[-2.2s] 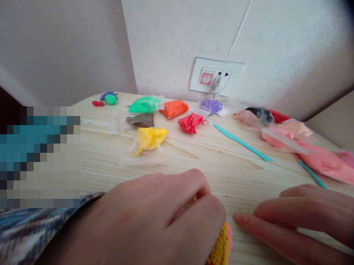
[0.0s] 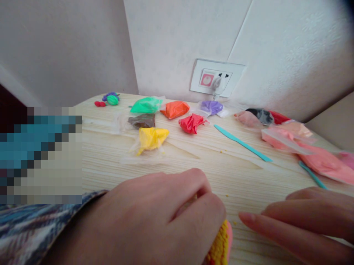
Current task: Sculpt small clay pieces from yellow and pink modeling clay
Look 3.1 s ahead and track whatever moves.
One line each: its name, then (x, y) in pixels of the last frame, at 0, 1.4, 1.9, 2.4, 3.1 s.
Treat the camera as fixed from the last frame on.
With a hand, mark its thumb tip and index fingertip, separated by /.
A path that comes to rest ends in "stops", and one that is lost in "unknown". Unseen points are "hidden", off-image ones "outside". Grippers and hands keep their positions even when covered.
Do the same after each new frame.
left hand: (212, 245)/(202, 238) (211, 241)/(201, 237) (210, 240)/(209, 234) (229, 258)/(212, 219) (223, 260)/(212, 221)
right hand: (293, 226)/(248, 224) (284, 231)/(240, 220) (253, 225)/(243, 227) (243, 218)/(238, 233) (241, 230)/(243, 248)

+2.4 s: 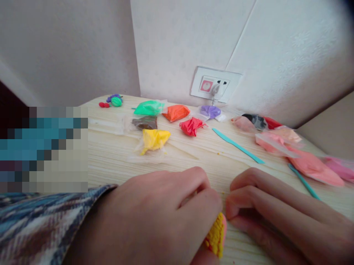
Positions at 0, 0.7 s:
left hand: (223, 244)/(209, 213) (218, 250)/(209, 216)
right hand: (237, 213)/(232, 226) (234, 222)/(236, 236)

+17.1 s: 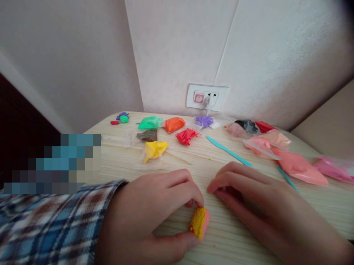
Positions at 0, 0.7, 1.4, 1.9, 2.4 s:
left hand: (194, 236)/(203, 218) (195, 235)/(203, 215) (198, 246)/(199, 217) (195, 243)/(199, 220) (199, 241)/(198, 219)
right hand: (221, 192)/(213, 202) (215, 191)/(218, 205) (208, 213)/(207, 226) (212, 220)/(203, 215) (234, 220)/(205, 228)

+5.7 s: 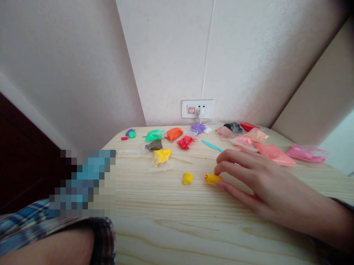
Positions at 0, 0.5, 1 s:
right hand: (222, 180)/(221, 183) (233, 154)/(233, 158) (232, 155)/(238, 160)

